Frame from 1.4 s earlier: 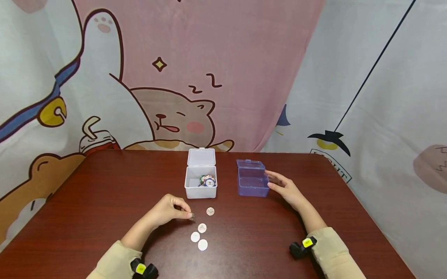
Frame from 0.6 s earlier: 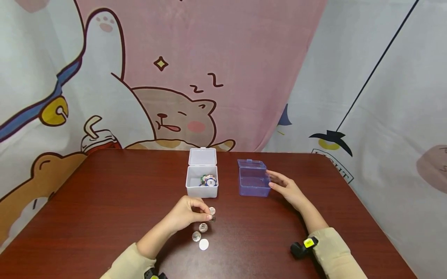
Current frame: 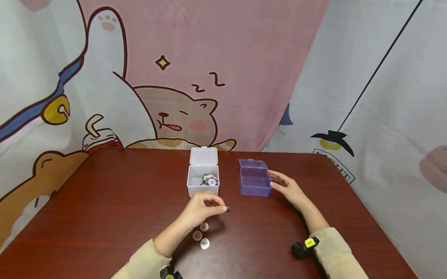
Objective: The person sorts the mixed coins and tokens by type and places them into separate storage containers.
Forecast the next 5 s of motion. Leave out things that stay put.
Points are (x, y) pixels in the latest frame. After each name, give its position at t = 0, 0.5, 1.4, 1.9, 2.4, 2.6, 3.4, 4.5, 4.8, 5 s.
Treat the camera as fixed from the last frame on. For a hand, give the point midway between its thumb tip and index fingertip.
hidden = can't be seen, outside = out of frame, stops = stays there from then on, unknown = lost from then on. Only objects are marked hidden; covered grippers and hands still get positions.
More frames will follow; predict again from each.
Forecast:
silver coin: (228, 209) (242, 197) (253, 176) (252, 172) (250, 173) (250, 174) hidden (245, 179) stops
left hand: (230, 209) (244, 196) (256, 176) (256, 171) (254, 173) (254, 173) (258, 173) (238, 193) (233, 201) (229, 203)

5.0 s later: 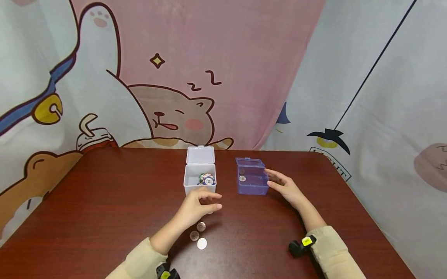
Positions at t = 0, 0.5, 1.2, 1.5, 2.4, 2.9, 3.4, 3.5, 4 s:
silver coin: (210, 212) (210, 212) (210, 212) (209, 211) (208, 213) (209, 214) (216, 214) (218, 213) (231, 209)
left hand: (226, 202) (216, 208) (216, 211) (215, 212) (214, 215) (213, 213) (221, 212) (223, 212) (235, 208)

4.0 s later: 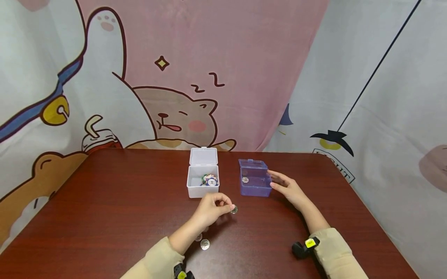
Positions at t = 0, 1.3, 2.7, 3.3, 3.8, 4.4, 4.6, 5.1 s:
silver coin: (234, 209) (246, 185) (249, 176) (249, 177) (249, 188) stops
left hand: (238, 208) (249, 184) (254, 175) (254, 175) (254, 175) (256, 180) (256, 183) (251, 192)

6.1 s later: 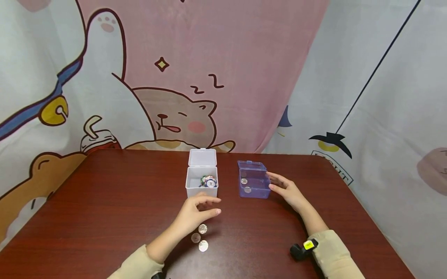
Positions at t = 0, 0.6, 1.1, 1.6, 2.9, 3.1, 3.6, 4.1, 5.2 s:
silver coin: (203, 229) (203, 229) (203, 229) (203, 229) (200, 230) (200, 231) (199, 232) (201, 229) (224, 221)
left hand: (226, 207) (217, 219) (212, 224) (211, 227) (210, 232) (208, 233) (205, 234) (206, 227) (229, 220)

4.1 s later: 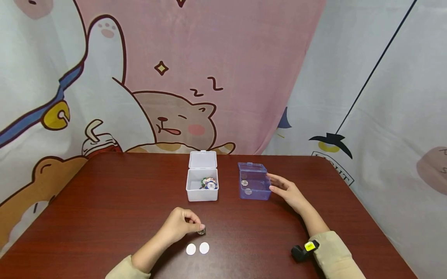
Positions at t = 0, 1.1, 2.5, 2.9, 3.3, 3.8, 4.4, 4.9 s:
silver coin: (201, 231) (224, 223) (252, 190) (250, 182) (250, 179) (251, 179) (250, 180) (249, 187)
left hand: (207, 229) (229, 221) (255, 188) (255, 180) (254, 177) (256, 177) stops

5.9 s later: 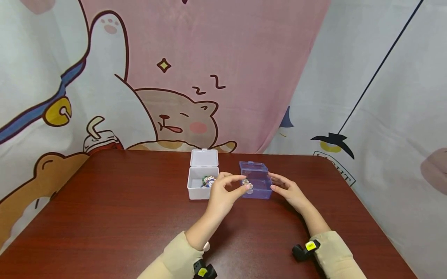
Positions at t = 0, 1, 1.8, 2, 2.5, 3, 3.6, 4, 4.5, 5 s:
silver coin: (191, 246) (191, 246) (191, 246) (191, 246) (191, 246) (191, 246) (192, 247) (192, 246) (194, 244) (202, 229)
left hand: (254, 183) (241, 209) (220, 223) (214, 229) (207, 243) (201, 248) (198, 251) (197, 250) (199, 242) (205, 229)

